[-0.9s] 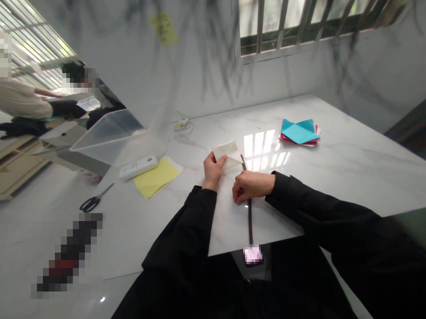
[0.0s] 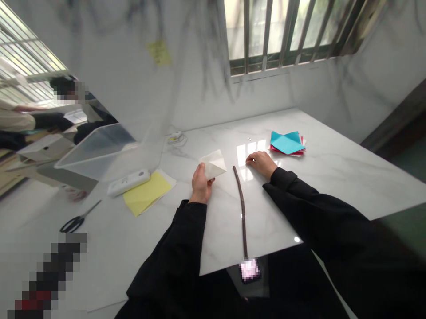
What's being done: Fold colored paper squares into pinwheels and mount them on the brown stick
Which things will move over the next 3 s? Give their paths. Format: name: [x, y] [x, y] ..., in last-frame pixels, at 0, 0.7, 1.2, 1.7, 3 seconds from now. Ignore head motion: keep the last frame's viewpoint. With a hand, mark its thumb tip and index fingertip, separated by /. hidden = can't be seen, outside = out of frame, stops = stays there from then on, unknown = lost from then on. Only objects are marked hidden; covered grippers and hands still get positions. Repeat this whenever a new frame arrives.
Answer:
cream paper square: [214, 165] [221, 167] [224, 166] [225, 167] [223, 162]
left hand: [205, 161]/[207, 164] [221, 165]/[217, 160] [219, 167]/[212, 158] [220, 170]/[216, 161] [214, 170]/[209, 159]
right hand: [248, 161]/[247, 163] [228, 165]/[232, 146] [239, 164]/[232, 165] [236, 162]/[230, 156] [236, 157]/[234, 152]

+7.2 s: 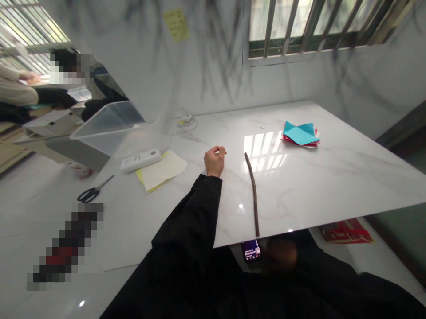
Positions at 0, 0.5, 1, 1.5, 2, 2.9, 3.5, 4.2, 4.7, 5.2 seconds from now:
turquoise paper square: [300, 133] [300, 133] [300, 133] [299, 134] [299, 135] [250, 125] [225, 139] [242, 143] [242, 148] [243, 151]
left hand: [223, 146]/[225, 155] [224, 146]/[226, 154] [224, 146]/[227, 154] [224, 146]/[226, 154] [223, 146]/[226, 154] [237, 145]/[235, 137] [223, 146]/[221, 141] [232, 152]/[224, 144] [234, 150]/[223, 141] [237, 151]/[230, 144]
right hand: [266, 297]/[254, 298] [287, 128]/[287, 117] [284, 137]/[288, 133] [286, 139]/[288, 138] [289, 137]/[288, 141] [256, 138]/[248, 131] [237, 152]/[237, 134] [250, 143]/[252, 145] [247, 148]/[250, 148] [247, 146]/[247, 152]

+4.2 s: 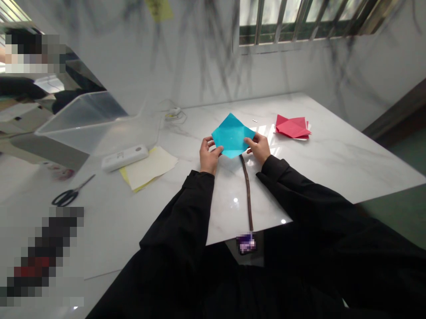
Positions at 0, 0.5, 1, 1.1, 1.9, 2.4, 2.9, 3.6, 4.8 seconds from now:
turquoise paper square: [232, 136] [232, 142] [233, 145] [234, 146] [229, 144] [230, 146] [231, 148] [239, 139] [243, 134]
left hand: [224, 147]/[215, 139] [225, 145]/[215, 136] [229, 146]/[222, 139] [231, 147]/[224, 140] [231, 149]/[227, 144] [232, 149]/[227, 145] [233, 150]/[228, 145] [226, 145]/[225, 137] [244, 158]/[241, 157]
right hand: [242, 138]/[245, 140] [239, 143]/[243, 142] [239, 140]/[239, 147] [238, 142]/[238, 148] [236, 147]/[237, 151] [235, 149]/[237, 153] [235, 150]/[237, 153] [240, 141]/[241, 143] [242, 139]/[244, 140]

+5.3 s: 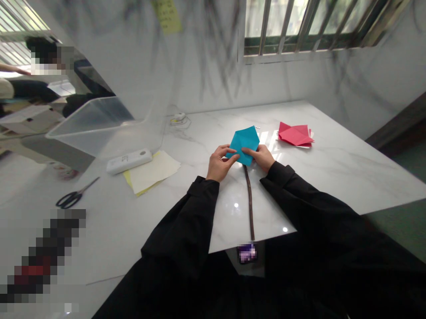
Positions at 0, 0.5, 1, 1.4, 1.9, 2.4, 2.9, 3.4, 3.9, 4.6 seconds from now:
turquoise paper square: [244, 145] [240, 149] [236, 148] [236, 149] [237, 150] [239, 155] [234, 155] [235, 154] [235, 155] [233, 158]
left hand: [240, 156]/[237, 154] [241, 156]/[229, 139] [237, 153]/[233, 152] [236, 153]/[232, 151] [236, 154]/[229, 149] [237, 156]/[228, 141] [235, 153]/[224, 142] [233, 153]/[229, 149] [234, 155]/[230, 150] [234, 156]/[231, 152]
right hand: [242, 149]/[243, 151] [239, 152]/[239, 154] [241, 150]/[242, 156] [238, 155]/[243, 159] [237, 157]/[242, 160] unknown

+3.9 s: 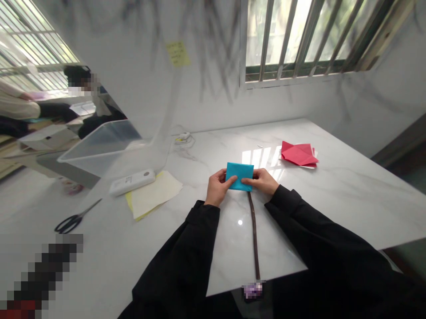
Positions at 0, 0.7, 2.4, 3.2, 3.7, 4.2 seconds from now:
right hand: [241, 181]/[241, 181] [239, 182]/[240, 184] [256, 162]/[259, 164] [255, 162]/[259, 162] [252, 164]/[255, 164] [246, 175]/[246, 173]

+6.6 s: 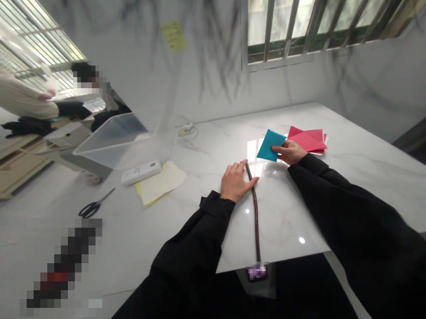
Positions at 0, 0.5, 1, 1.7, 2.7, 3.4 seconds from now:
turquoise paper square: [272, 146] [261, 163] [264, 157] [264, 157] [259, 156] [250, 143]
brown stick: [256, 210] [233, 188] [234, 186] [234, 188] [233, 194] [228, 186]
left hand: [255, 174]/[246, 161] [249, 165]/[248, 163] [250, 166]/[250, 162] [250, 167]/[251, 163] [251, 169]/[252, 165] [243, 163]/[241, 160]
right hand: [271, 146]/[269, 143] [259, 163]/[258, 161] [261, 158]/[260, 155] [261, 157]/[261, 155] [260, 157]/[256, 150] [266, 160]/[258, 158]

